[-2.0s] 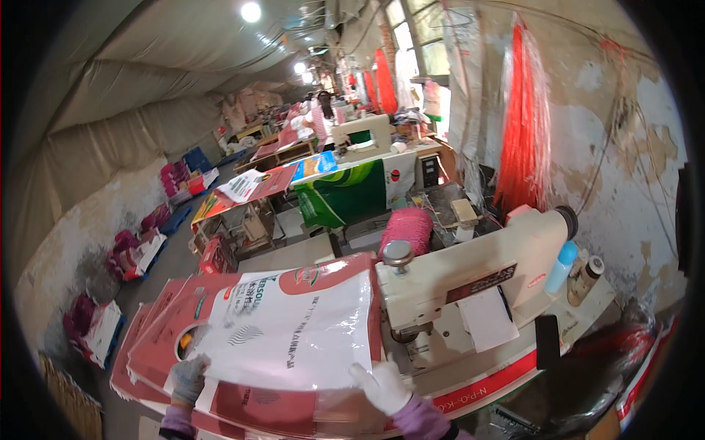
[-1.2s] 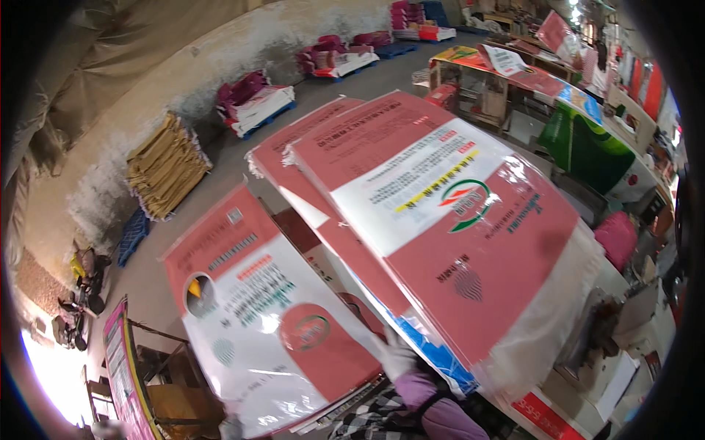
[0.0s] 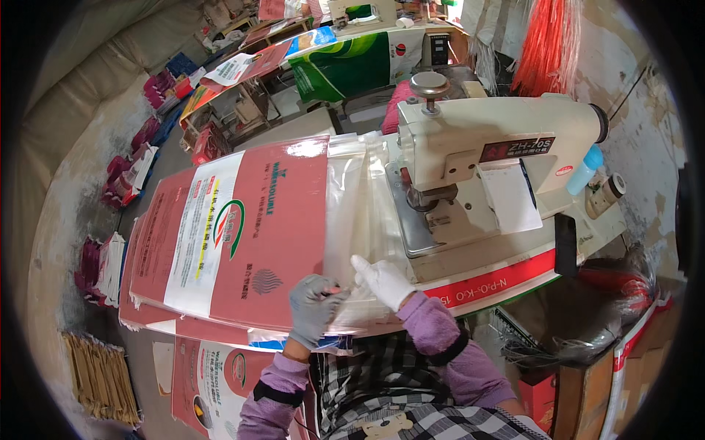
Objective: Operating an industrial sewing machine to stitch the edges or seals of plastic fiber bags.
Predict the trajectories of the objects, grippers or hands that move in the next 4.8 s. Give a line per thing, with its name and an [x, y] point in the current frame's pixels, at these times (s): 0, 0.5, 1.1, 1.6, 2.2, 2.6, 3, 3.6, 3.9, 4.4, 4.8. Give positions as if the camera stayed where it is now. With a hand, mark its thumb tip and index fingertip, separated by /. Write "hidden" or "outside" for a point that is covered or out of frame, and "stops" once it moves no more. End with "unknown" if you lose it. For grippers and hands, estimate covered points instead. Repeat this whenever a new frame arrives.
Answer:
red and white woven bag with clear liner: [245, 231] [241, 232] [241, 234] [240, 230] [237, 240] [238, 279] [228, 282] [192, 298] [321, 261] [364, 275] [333, 204]
left hand: [344, 288]/[338, 292] [355, 340]/[352, 328] [347, 315]/[342, 305] [298, 294]/[303, 294] [297, 300]/[297, 306] [249, 407]/[244, 404] [228, 387]/[218, 384] [99, 295]/[95, 292] [341, 187]/[347, 179] [382, 203]/[381, 192] [307, 209]/[308, 205]
right hand: [354, 261]/[362, 275] [363, 281]/[374, 292] [338, 303]/[339, 306] [324, 313]/[335, 300] [300, 334]/[298, 323] [343, 246]/[352, 230] [360, 248]/[352, 234] [231, 385]/[229, 370] [442, 334]/[444, 320] [447, 374]/[447, 360] [411, 270]/[409, 259]

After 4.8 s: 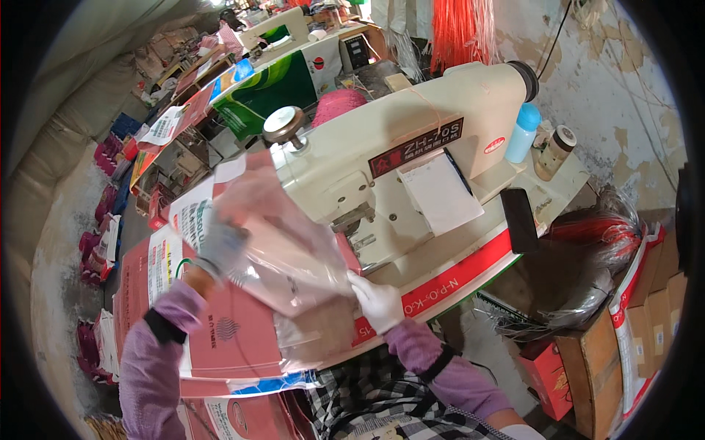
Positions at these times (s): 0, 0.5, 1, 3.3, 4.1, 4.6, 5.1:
red and white woven bag with clear liner: [275, 247] [256, 316] [288, 313] [292, 267] [240, 292] [249, 306] [268, 298]
left hand: [257, 256]/[257, 252] [342, 375]/[342, 382] [377, 406]/[372, 402] [285, 313]/[291, 289] [237, 339]/[242, 322] [334, 255]/[337, 242] [311, 393]/[299, 367]
right hand: [369, 291]/[365, 280] [359, 316]/[349, 305] [385, 365]/[387, 333] [357, 272]/[363, 249] [358, 383]/[358, 382] [358, 395]/[375, 396] [388, 363]/[392, 362]

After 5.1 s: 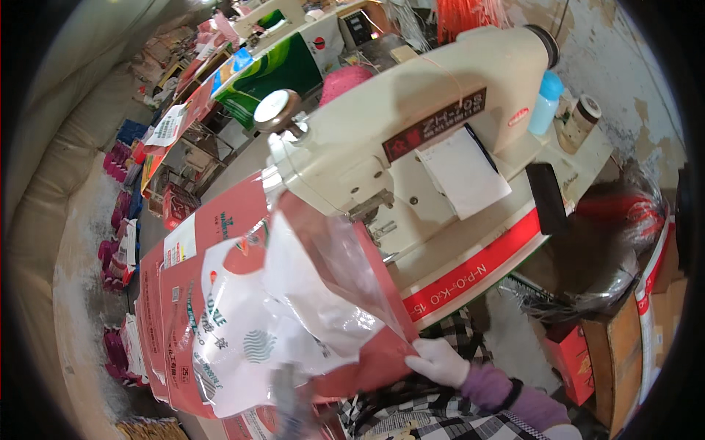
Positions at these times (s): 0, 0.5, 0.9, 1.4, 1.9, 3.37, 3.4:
red and white woven bag with clear liner: [270, 313] [227, 280] [245, 317] [226, 363] [280, 439] [209, 437] [209, 437]
red and white woven bag with clear liner: [204, 233] [204, 233] [204, 233] [204, 233] [204, 233] [204, 309] [204, 309]
left hand: [329, 399]/[314, 375] [208, 359]/[204, 341] [283, 430]/[279, 417] outside outside [294, 325]/[293, 326] [292, 326]/[292, 326]
right hand: [406, 361]/[410, 359] [292, 333]/[295, 330] [279, 402]/[274, 398] [312, 318]/[307, 292] [297, 382]/[292, 373] [305, 331]/[318, 340] [308, 327]/[319, 339]

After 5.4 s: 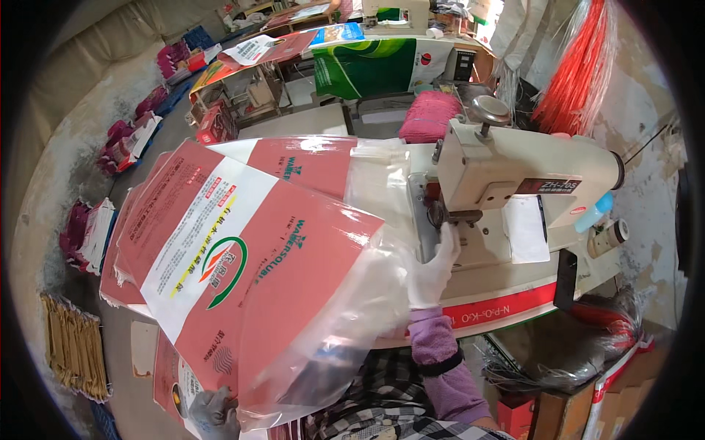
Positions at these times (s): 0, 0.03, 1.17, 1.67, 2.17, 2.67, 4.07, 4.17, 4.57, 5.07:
red and white woven bag with clear liner: [245, 275] [244, 274] [370, 268] [387, 233] [319, 251] [366, 284] [383, 271] [392, 274] [393, 275] [371, 251]
left hand: [230, 403]/[234, 389] [227, 400]/[231, 386] [403, 205]/[409, 201] [433, 240]/[433, 220] [372, 382]/[367, 384] [417, 401]/[411, 397] [426, 375]/[419, 358] [429, 370]/[432, 359] [422, 412]/[414, 403] [430, 371]/[420, 367]
right hand: [410, 241]/[432, 225] [420, 239]/[444, 224] [457, 380]/[458, 361] [440, 357]/[440, 339] [382, 313]/[373, 309] [417, 379]/[426, 345] [434, 361]/[439, 332] [437, 364]/[441, 336] [431, 325]/[449, 295] [418, 261]/[431, 233]

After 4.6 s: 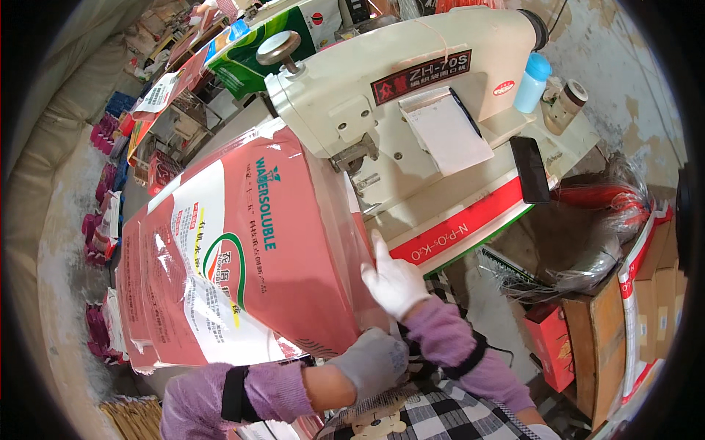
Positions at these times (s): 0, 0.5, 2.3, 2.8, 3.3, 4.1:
red and white woven bag with clear liner: [242, 258] [231, 235] [195, 206] [163, 336] [241, 431] [201, 399]
red and white woven bag with clear liner: [150, 293] [150, 293] [150, 293] [150, 293] [150, 293] [194, 258]
left hand: [390, 371]/[380, 363] [369, 329]/[359, 327] [132, 310]/[133, 308] [240, 425]/[244, 419] outside [280, 280]/[284, 277]
right hand: [365, 278]/[374, 241] [338, 219]/[340, 187] [282, 254]/[285, 252] [248, 281]/[235, 241] [280, 363]/[286, 359] [315, 297]/[318, 296]

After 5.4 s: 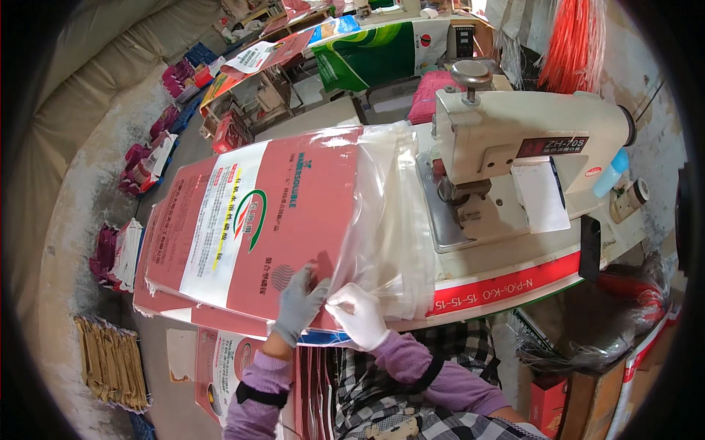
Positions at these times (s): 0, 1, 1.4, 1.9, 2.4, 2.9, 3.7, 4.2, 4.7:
red and white woven bag with clear liner: [262, 225] [253, 269] [250, 275] [212, 291] [398, 274] [373, 200] [366, 246] [397, 251] [368, 235]
left hand: [327, 296]/[316, 274] [255, 402]/[258, 392] [244, 391]/[233, 390] [132, 258]/[120, 247] [423, 203]/[429, 198] [394, 273]/[403, 257] [457, 323]/[463, 319] [415, 393]/[423, 376] [405, 386]/[409, 380]
right hand: [326, 306]/[330, 303] [397, 233]/[416, 214] [395, 247]/[390, 240] [267, 380]/[262, 365] [488, 362]/[484, 350] [454, 313]/[453, 291] [402, 337]/[404, 309] [435, 345]/[447, 311] [431, 248]/[433, 257]

